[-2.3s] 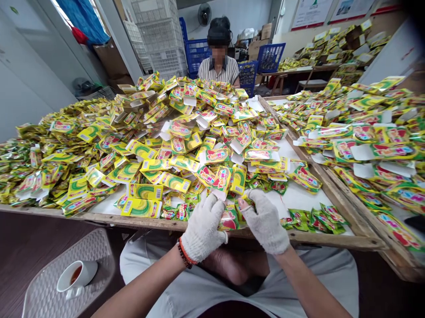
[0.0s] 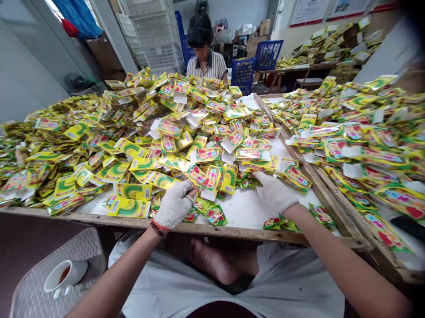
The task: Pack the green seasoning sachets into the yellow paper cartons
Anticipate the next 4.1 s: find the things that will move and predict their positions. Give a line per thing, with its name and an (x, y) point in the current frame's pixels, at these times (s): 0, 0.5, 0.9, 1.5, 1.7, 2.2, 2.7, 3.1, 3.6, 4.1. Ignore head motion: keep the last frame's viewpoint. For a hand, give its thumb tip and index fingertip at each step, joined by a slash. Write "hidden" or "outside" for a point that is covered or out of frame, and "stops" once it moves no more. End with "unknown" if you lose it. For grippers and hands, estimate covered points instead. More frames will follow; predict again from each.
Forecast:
yellow paper carton: (212, 180) (212, 180) (212, 180) (212, 180) (212, 180) (212, 180) (212, 180) (211, 180) (215, 193) (219, 211)
bunch of green and yellow sachets: hidden hidden (252, 179) (223, 201) (217, 200) (218, 203) (219, 203) (234, 208) (248, 194) (233, 203)
left hand: (198, 192)/(197, 197) (220, 216)/(219, 212) (216, 206)/(216, 205) (215, 201)/(213, 200) (209, 198)/(206, 203) (207, 196)/(212, 196) (217, 199)/(216, 200) (204, 184)/(214, 177) (207, 197)/(214, 182) (209, 217)/(214, 199)
right hand: (257, 186)/(252, 177) (256, 179)/(253, 174) (255, 181)/(254, 169) (219, 207)/(221, 202) (220, 204)/(223, 202) (223, 201)/(226, 202) (224, 201)/(226, 200) (234, 203)/(232, 198) (247, 191)/(248, 187) (230, 199)/(226, 196)

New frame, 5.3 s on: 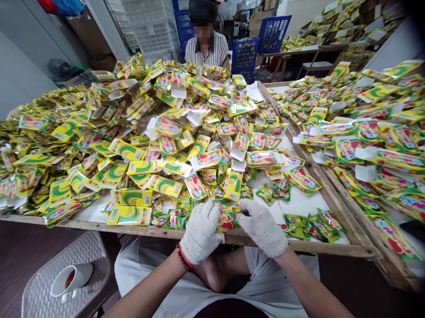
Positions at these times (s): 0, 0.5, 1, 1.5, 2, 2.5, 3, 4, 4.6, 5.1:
yellow paper carton: (226, 219) (227, 221) (222, 227) hidden hidden hidden hidden hidden hidden hidden
bunch of green and yellow sachets: hidden hidden hidden hidden (219, 206) (241, 219) (267, 209) (247, 215) hidden hidden
left hand: (217, 230)/(220, 209) (221, 231)/(225, 209) (222, 222)/(218, 217) (210, 194)/(210, 193) (215, 200)/(215, 206) (237, 209)/(232, 211) (219, 207)/(221, 198) (219, 227)/(224, 205) (223, 224)/(227, 200) (229, 227)/(228, 201)
right hand: (238, 212)/(239, 217) (235, 227)/(230, 233) (234, 225)/(240, 232) (277, 191)/(273, 188) (259, 203)/(260, 205) (242, 216)/(238, 206) (269, 202)/(267, 207) (249, 212)/(244, 204) (245, 215)/(239, 208) (239, 217)/(236, 221)

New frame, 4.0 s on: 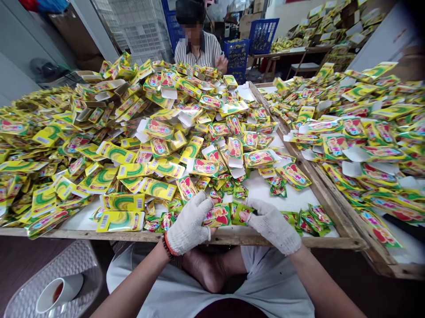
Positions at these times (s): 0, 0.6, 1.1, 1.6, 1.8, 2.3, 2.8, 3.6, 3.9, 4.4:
yellow paper carton: (217, 216) (224, 214) (225, 217) (266, 178) hidden hidden hidden hidden hidden hidden
bunch of green and yellow sachets: hidden hidden hidden hidden hidden (241, 204) (244, 206) (227, 206) (230, 204) (233, 207)
left hand: (213, 228)/(217, 205) (217, 225)/(220, 200) (223, 227)/(222, 201) (224, 199)/(222, 199) (221, 192)/(221, 186) (218, 188)/(219, 183) (221, 187)/(221, 184) (220, 196)/(222, 199) (226, 203)/(221, 207) (234, 205)/(230, 203)
right hand: (242, 211)/(238, 203) (238, 214)/(233, 207) (232, 217)/(229, 221) (283, 193)/(279, 198) (279, 183)/(272, 179) (245, 204)/(241, 198) (245, 203)/(245, 204) (234, 203)/(236, 203) (239, 196)/(241, 198) (241, 195)/(239, 198)

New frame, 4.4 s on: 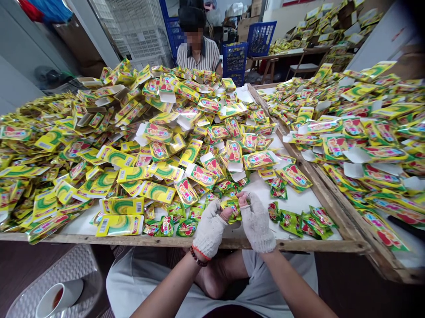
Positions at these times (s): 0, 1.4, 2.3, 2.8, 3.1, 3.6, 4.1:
yellow paper carton: (201, 176) (209, 183) (218, 218) (223, 218) (227, 218) (225, 215) (228, 218)
bunch of green and yellow sachets: (232, 210) (241, 210) (240, 217) (239, 214) hidden hidden hidden
left hand: (233, 209)/(230, 206) (216, 168)/(212, 175) (219, 231)/(218, 203) (222, 231)/(221, 209) (220, 230)/(222, 208) (218, 227)/(220, 206) (224, 229)/(224, 202)
right hand: (241, 198)/(238, 201) (244, 202)/(243, 206) (241, 211)/(236, 207) (238, 213)/(234, 204) (241, 212)/(237, 212) (239, 217)/(230, 210) (229, 222)/(233, 225)

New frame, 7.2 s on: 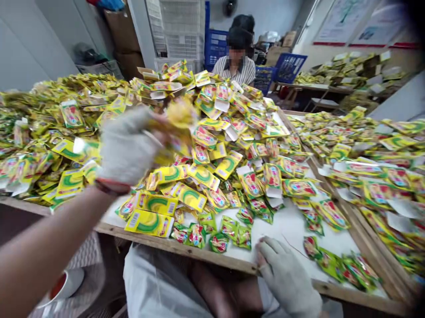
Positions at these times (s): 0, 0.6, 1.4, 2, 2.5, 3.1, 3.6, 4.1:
yellow paper carton: (149, 223) (149, 223) (149, 223) (149, 223) (149, 223) (151, 227) (204, 245) (215, 245)
handful of yellow sachets: (174, 128) (273, 235) (303, 237) stops
bunch of green and yellow sachets: hidden hidden (237, 224) (249, 225) (254, 226) (248, 229) (254, 230) (238, 237)
left hand: (159, 135)/(162, 124) (245, 243)/(247, 234) (227, 228)/(229, 216) (253, 230)/(249, 225) (259, 228)/(255, 221) (144, 227)/(131, 212) (188, 271)/(202, 258) (218, 265)/(210, 230)
right hand: (260, 255)/(254, 248) (281, 241)/(280, 223) (252, 226)/(244, 222) (258, 221)/(261, 226) (259, 216)/(258, 217) (239, 229)/(237, 222) (251, 226)/(247, 219) (235, 227)/(234, 229)

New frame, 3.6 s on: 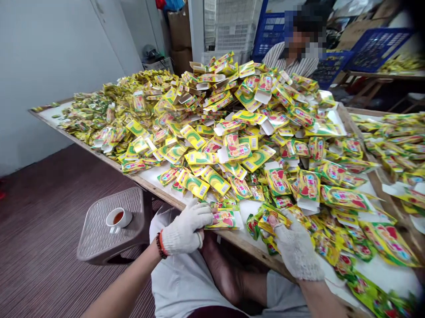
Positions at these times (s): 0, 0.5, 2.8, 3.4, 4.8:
yellow paper carton: (221, 218) (231, 223) hidden hidden hidden
yellow paper carton: (195, 185) (195, 185) (195, 185) (195, 185) (235, 219)
bunch of green and yellow sachets: (272, 221) (254, 221) hidden hidden hidden
bunch of green and yellow sachets: hidden hidden hidden (284, 231) (266, 224)
left hand: (205, 230)/(218, 226) (231, 238)/(229, 209) (252, 216)/(249, 217) (263, 217)/(253, 214) (236, 236)/(229, 194)
right hand: (270, 216)/(268, 211) (254, 212)/(252, 215) (421, 229)/(387, 227) (296, 228)/(299, 227) (262, 224)/(256, 222)

